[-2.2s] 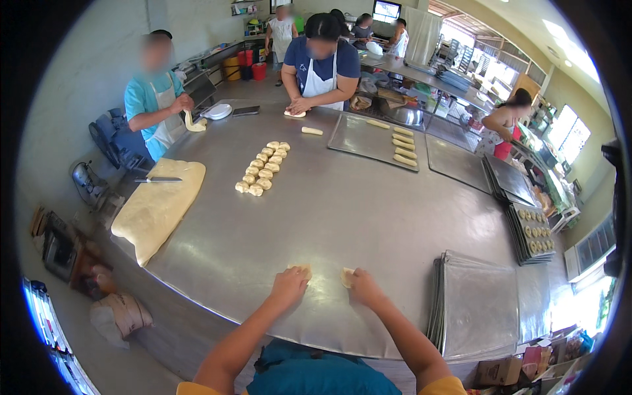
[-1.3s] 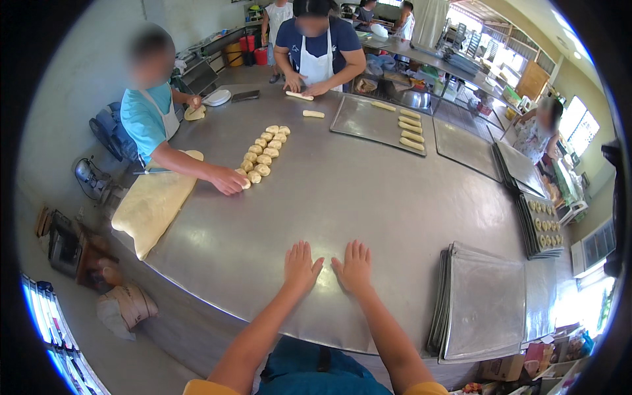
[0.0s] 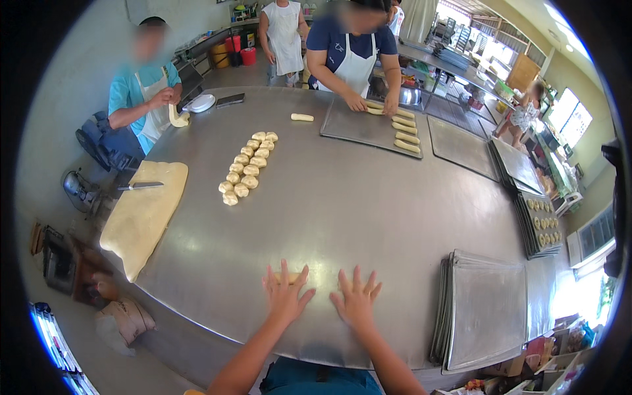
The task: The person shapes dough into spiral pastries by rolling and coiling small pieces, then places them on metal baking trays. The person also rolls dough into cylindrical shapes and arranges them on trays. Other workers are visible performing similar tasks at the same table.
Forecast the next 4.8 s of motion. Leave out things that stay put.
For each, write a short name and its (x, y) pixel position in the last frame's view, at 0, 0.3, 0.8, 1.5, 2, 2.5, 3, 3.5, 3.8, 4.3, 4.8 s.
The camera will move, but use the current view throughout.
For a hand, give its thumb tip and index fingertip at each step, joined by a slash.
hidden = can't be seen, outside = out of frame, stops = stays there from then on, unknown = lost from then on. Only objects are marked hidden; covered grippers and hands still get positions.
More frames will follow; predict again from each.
dough piece: hidden (362, 247) (357, 301) (360, 272) (356, 318) (357, 314) (359, 309) (361, 305) (450, 298) (469, 276) (473, 278)
dough piece: (282, 281) (284, 235) (280, 283) (281, 253) (280, 286) stops
left hand: (313, 291)/(305, 269) (303, 213)/(290, 196) (302, 306)/(297, 283) (303, 246)/(291, 227) (310, 323)/(306, 302) (356, 270)/(354, 250) (340, 316)/(350, 296) (350, 305)/(351, 295) (448, 302)/(451, 293) (456, 275)/(457, 266) (335, 321)/(337, 311)
right hand: (333, 295)/(345, 272) (343, 219)/(361, 200) (328, 317)/(345, 292) (334, 256)/(352, 236) (345, 341)/(350, 316) (354, 268)/(369, 250) (355, 315)/(361, 295) (419, 322)/(412, 308) (447, 305)/(432, 297) (481, 271)/(482, 265) (355, 281)/(357, 265)

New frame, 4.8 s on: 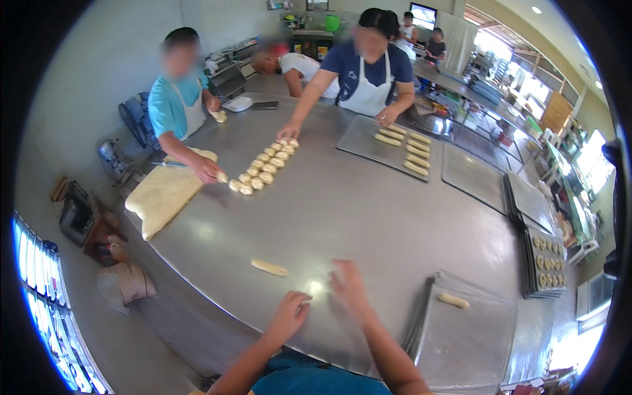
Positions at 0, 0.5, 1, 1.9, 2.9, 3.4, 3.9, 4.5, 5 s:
dough piece: (269, 268) (283, 264) (305, 262) (338, 257) (410, 320) (449, 322) (456, 322) (451, 323) (451, 323)
left hand: (307, 307)/(311, 299) (231, 294)/(234, 288) (261, 290)/(265, 285) (275, 299)/(280, 293) (410, 320)/(415, 315) (434, 316)/(429, 313) (437, 324)/(441, 316) (440, 299)/(444, 291) (435, 306)/(437, 296)
right hand: (333, 275)/(337, 260) (289, 257)/(290, 250) (322, 265)/(338, 249) (322, 240)/(337, 226) (386, 335)/(401, 317) (462, 322)/(467, 317) (458, 328)/(460, 320) (460, 305)/(463, 296) (465, 297)/(470, 284)

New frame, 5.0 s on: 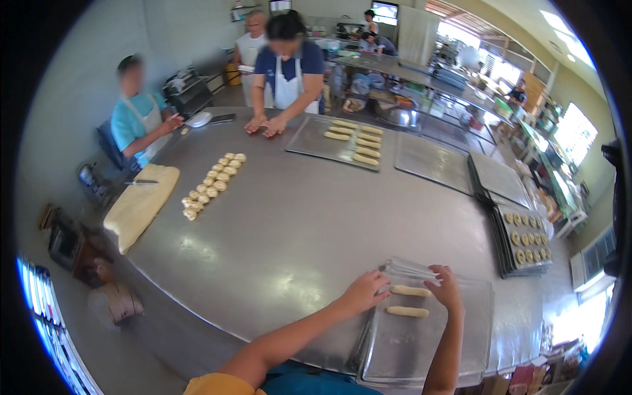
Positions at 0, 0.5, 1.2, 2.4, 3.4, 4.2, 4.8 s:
dough piece: hidden hidden (202, 233) hidden (309, 273) (310, 274) (313, 278)
dough piece: hidden hidden (196, 232) hidden (254, 273) (253, 276) (255, 281)
left hand: (387, 294)/(388, 284) (223, 283)/(224, 277) (193, 264)/(188, 255) (267, 281)/(255, 258) (266, 240)/(255, 221) (263, 240)/(254, 225) (266, 246)/(258, 229)
right hand: (423, 283)/(428, 269) (236, 238)/(234, 227) (200, 240)/(201, 224) (300, 268)/(307, 254) (295, 245)/(305, 228) (294, 243)/(306, 226) (291, 243)/(301, 225)

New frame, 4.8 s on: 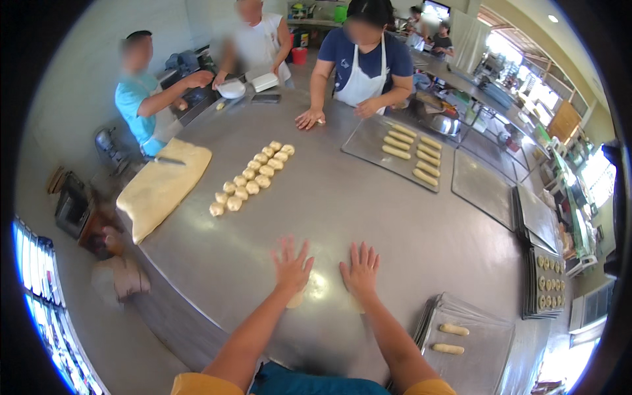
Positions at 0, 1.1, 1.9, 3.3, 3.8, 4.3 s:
dough piece: (358, 301) (356, 300) hidden (362, 286) (354, 320) (360, 295)
dough piece: (294, 297) (298, 293) hidden (286, 271) (281, 305) hidden
left hand: (312, 260)/(304, 240) (299, 300)/(295, 298) (314, 302)/(308, 281) (310, 255)/(301, 235) (297, 329)/(295, 308) (310, 282)/(303, 260)
right hand: (341, 261)/(353, 242) (356, 301)/(351, 295) (342, 300)/(354, 282) (341, 263)/(360, 245) (324, 337)/(338, 316) (330, 289)/(347, 267)

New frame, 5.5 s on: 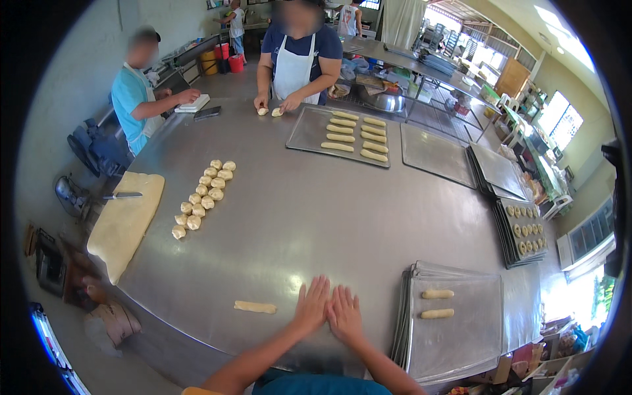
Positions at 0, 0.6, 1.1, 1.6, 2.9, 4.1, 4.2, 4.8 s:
dough piece: hidden (333, 297) (386, 319) (438, 336) stops
dough piece: (255, 307) (255, 307) (255, 307) (255, 307) (268, 281) (377, 348) (389, 354) (433, 356)
left hand: (331, 302)/(327, 281) (327, 305)/(326, 284) (376, 309)/(387, 300) (418, 345)/(431, 339) (205, 337)/(206, 333) (351, 356)/(362, 349) (390, 365)/(400, 357) (418, 353)/(419, 346)
right hand: (328, 309)/(337, 290) (344, 304)/(344, 289) (401, 331)/(391, 322) (450, 332)/(453, 321) (241, 266)/(251, 245) (355, 333)/(343, 322) (393, 341)/(379, 333) (450, 341)/(453, 333)

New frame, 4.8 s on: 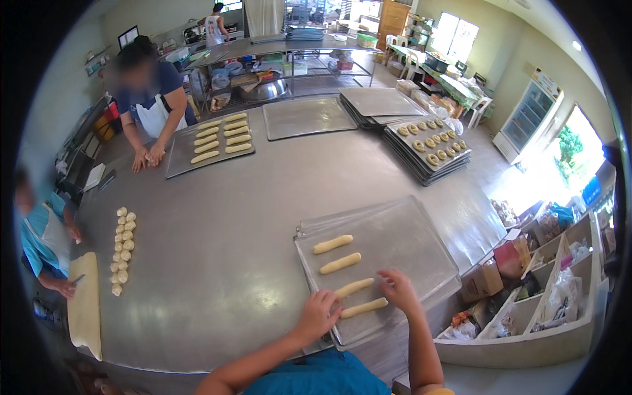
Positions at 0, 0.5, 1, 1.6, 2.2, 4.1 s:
dough piece: (363, 307) (363, 307) (368, 298) (345, 305) stops
left hand: (343, 311)/(340, 303) (338, 295)/(337, 284) (349, 313)/(350, 303) (203, 309)/(201, 301) (130, 289)/(121, 285) (194, 288)/(183, 276)
right hand: (379, 285)/(378, 276) (376, 279)/(372, 270) (386, 299)/(385, 291) (215, 263)/(208, 249) (135, 282)/(128, 274) (214, 281)/(214, 266)

